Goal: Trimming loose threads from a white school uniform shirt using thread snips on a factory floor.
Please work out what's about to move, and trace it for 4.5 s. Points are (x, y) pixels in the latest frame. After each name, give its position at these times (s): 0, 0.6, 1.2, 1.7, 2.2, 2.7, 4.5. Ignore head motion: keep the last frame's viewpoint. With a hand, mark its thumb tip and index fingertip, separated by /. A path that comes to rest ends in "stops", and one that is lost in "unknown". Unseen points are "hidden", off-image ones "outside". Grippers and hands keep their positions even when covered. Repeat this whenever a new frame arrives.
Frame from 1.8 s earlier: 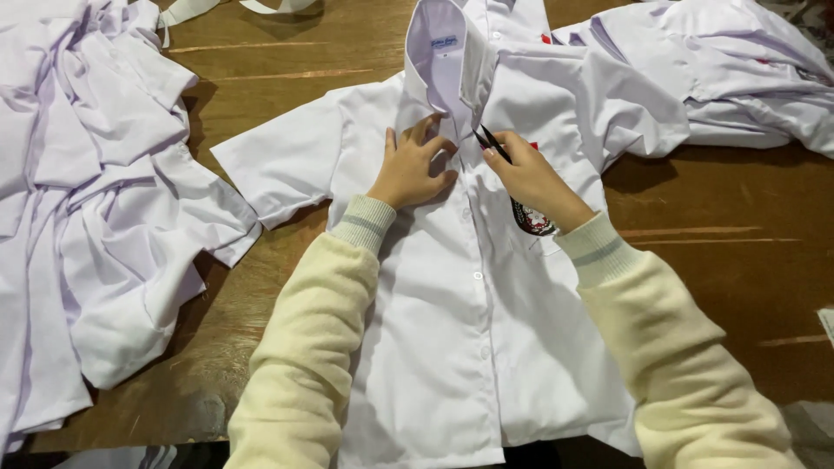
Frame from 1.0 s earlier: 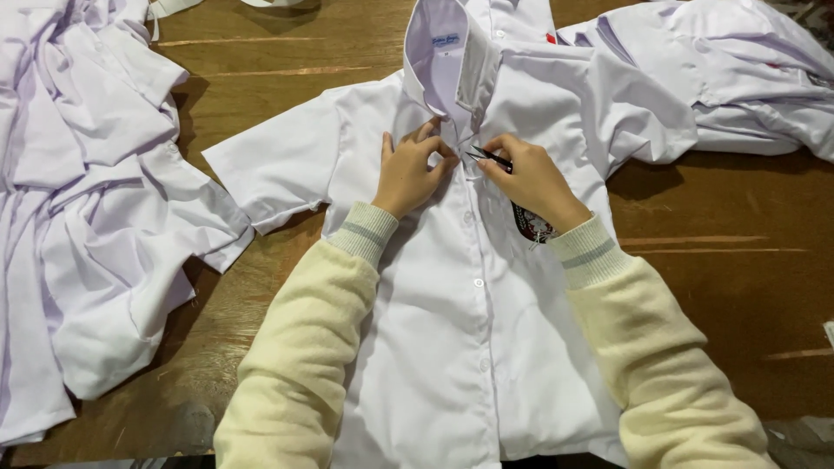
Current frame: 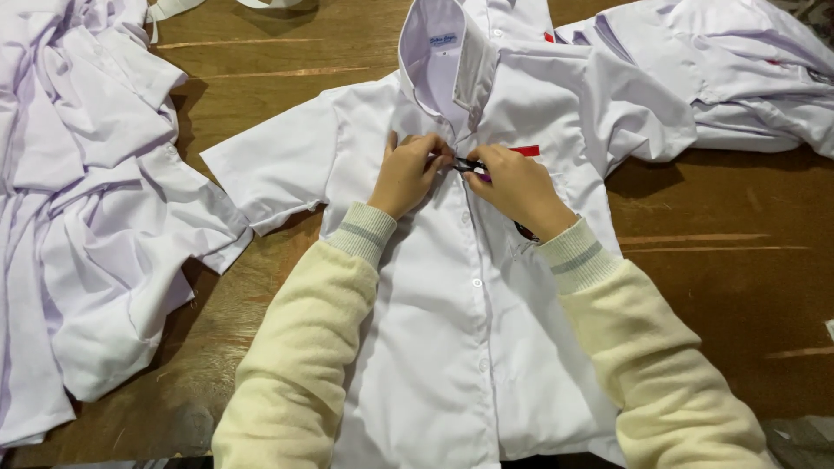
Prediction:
black and magenta thread snips: (476, 168) (467, 166) (467, 166) (473, 166) (471, 165) (474, 164) (493, 139)
left hand: (446, 159)/(446, 157) (448, 160)/(447, 155) (453, 162)/(448, 159) (445, 157)/(448, 154) (445, 158)/(448, 154) (446, 158)/(448, 155) outside
right hand: (470, 175)/(473, 160) (462, 172)/(472, 166) (466, 172)/(475, 169) (475, 175)/(477, 165) (471, 173)/(475, 164) (472, 171)/(474, 165) (500, 141)/(487, 139)

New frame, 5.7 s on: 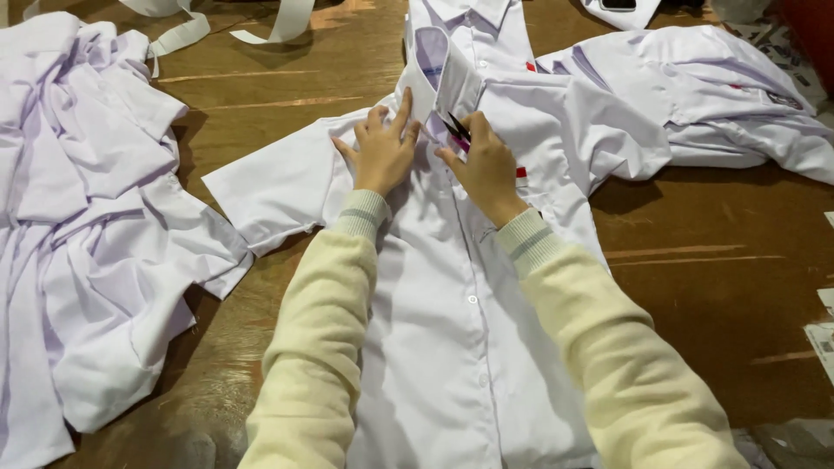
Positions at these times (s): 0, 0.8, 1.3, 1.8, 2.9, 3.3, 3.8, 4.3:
white short-sleeved uniform shirt with pocket badge: (463, 261) (466, 259) (465, 257) (464, 254) (452, 252) (462, 257) (464, 275) (471, 289)
black and magenta thread snips: (461, 134) (468, 119) (508, 114) (526, 103) (561, 101) (578, 137) (548, 448) outside
left hand: (419, 122)/(408, 94) (423, 165)/(429, 108) (444, 167)/(430, 109) (455, 170)/(431, 117) (345, 113)/(335, 111) (349, 114)/(312, 111) (446, 448)/(447, 421) outside
right hand: (439, 152)/(463, 131) (438, 141)/(472, 114) (496, 124)/(504, 108) (513, 113)/(515, 108) (530, 92)/(529, 96) (527, 155)/(553, 135) (517, 448)/(539, 441) outside

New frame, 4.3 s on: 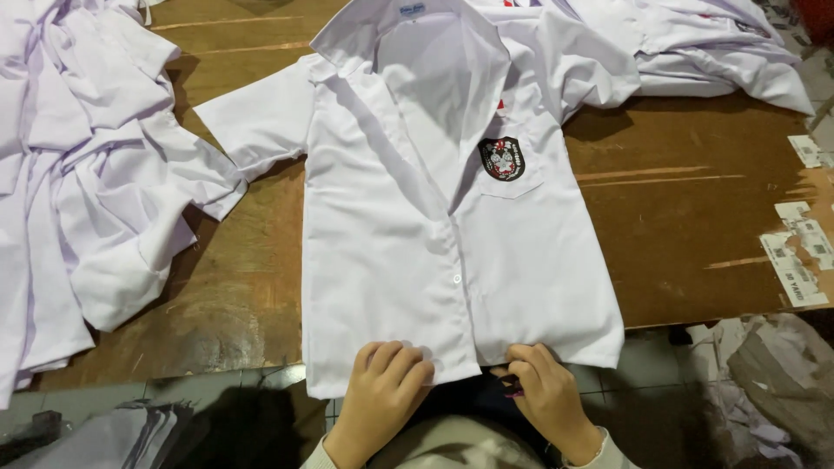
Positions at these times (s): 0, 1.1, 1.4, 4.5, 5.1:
black and magenta thread snips: (512, 383) (635, 239) (640, 248) stops
left hand: (429, 366)/(425, 370) (384, 366)/(397, 348) (394, 372)/(401, 350) (428, 37)/(431, 26) (424, 96)/(433, 91)
right hand: (499, 366)/(518, 376) (623, 245)/(665, 213) (465, 403)/(477, 374) (719, 410)/(699, 413) (634, 256)/(648, 229)

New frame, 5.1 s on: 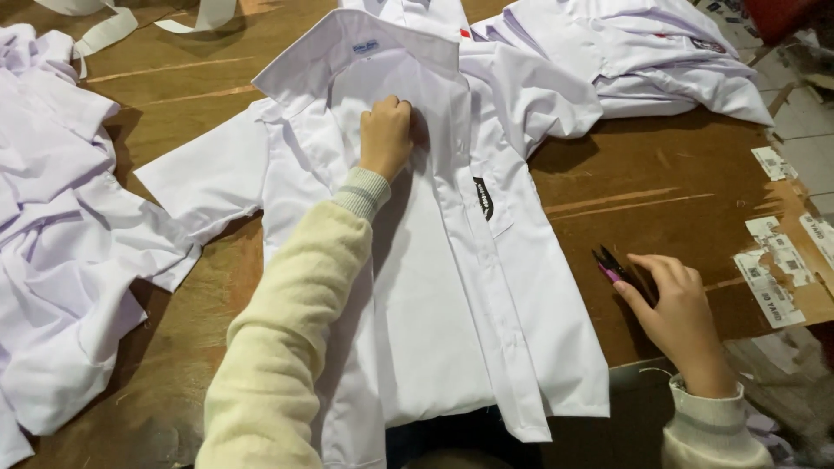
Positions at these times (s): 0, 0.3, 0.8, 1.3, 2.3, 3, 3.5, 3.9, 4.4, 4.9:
black and magenta thread snips: (622, 278) (622, 278) (622, 278) (622, 278) (631, 275) (521, 88) (497, 116) (495, 112) (500, 106) (491, 92)
left hand: (394, 131)/(403, 126) (395, 134)/(403, 140) (390, 122)/(386, 130) outside outside (461, 134)/(462, 120) (458, 138)/(450, 113) (467, 106)/(464, 75) (468, 127)/(461, 76) (479, 109)/(459, 76)
right hand: (620, 289)/(632, 258) (614, 290)/(626, 263) (615, 291)/(628, 261) (616, 291)/(632, 259) (631, 282)/(636, 262) (525, 102)/(522, 86) (474, 124)/(480, 115) (475, 120)/(477, 114) (479, 107)/(482, 100) (474, 92)/(476, 103)

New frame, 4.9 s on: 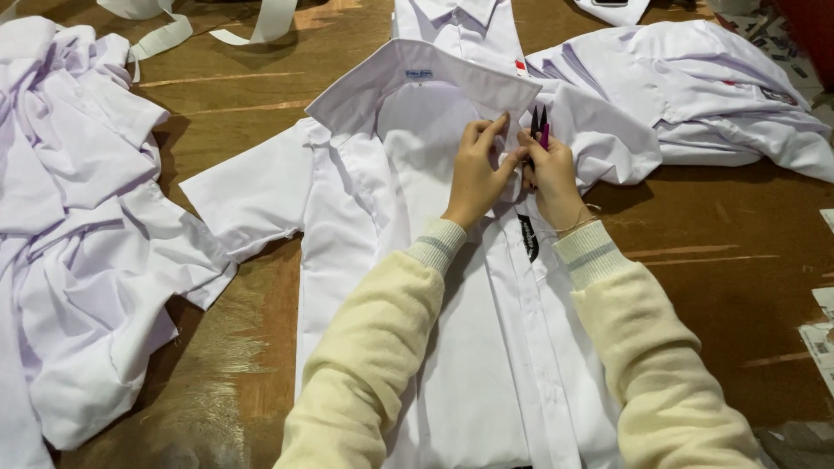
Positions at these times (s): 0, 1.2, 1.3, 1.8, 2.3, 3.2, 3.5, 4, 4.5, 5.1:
black and magenta thread snips: (540, 133) (540, 136) (541, 135) (558, 112) (542, 146) (527, 138) (526, 139) (557, 130) (550, 134) (564, 120)
left hand: (525, 149)/(507, 113) (506, 141)/(503, 128) (502, 141)/(502, 121) (508, 147)/(508, 113) (509, 145)/(509, 114) (511, 145)/(510, 114) (511, 146)/(511, 113) (501, 143)/(506, 112) (503, 154)/(511, 136) (511, 203)/(503, 195)
right hand: (520, 130)/(520, 140) (518, 136)/(517, 138) (518, 134)/(518, 138) (570, 116)/(553, 111) (532, 148)/(541, 135) (524, 139)/(530, 136) (523, 139)/(529, 138) (541, 126)/(555, 115) (523, 135)/(532, 132) (536, 122)/(539, 127)

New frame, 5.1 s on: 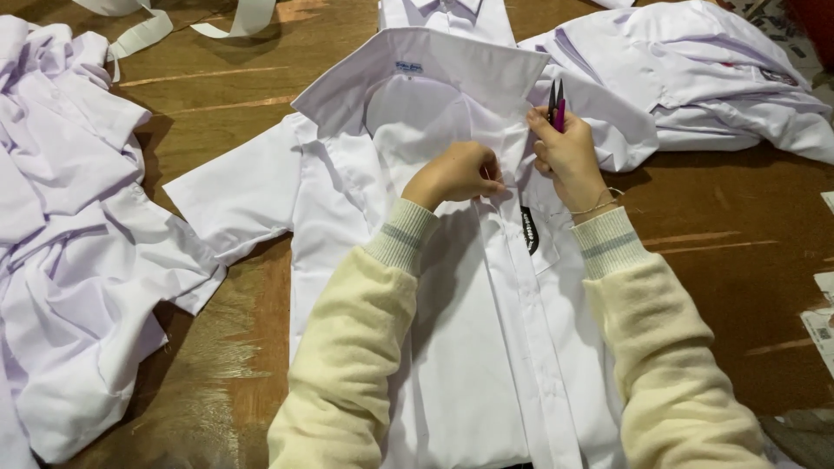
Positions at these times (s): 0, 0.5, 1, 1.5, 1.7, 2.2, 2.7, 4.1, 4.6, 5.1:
black and magenta thread snips: (556, 108) (558, 107) (548, 118) (549, 116) (551, 116) (569, 128) (539, 137) (536, 135) (565, 112) (554, 129)
left hand: (504, 196)/(496, 188) (492, 190)/(487, 189) (522, 139)/(511, 128) (512, 128)/(506, 129) (503, 128)/(499, 127) (515, 126)/(509, 131) (513, 129)/(506, 130) (515, 130)/(508, 130) (384, 334)/(428, 331) outside
right hand: (528, 112)/(531, 116) (530, 108)/(532, 114) (526, 138)/(526, 130) (525, 136)/(525, 127) (528, 137)/(527, 127) (550, 131)/(565, 113) (533, 141)/(539, 124) (534, 136)/(540, 132) (568, 122)/(565, 108) (555, 138)/(552, 123)

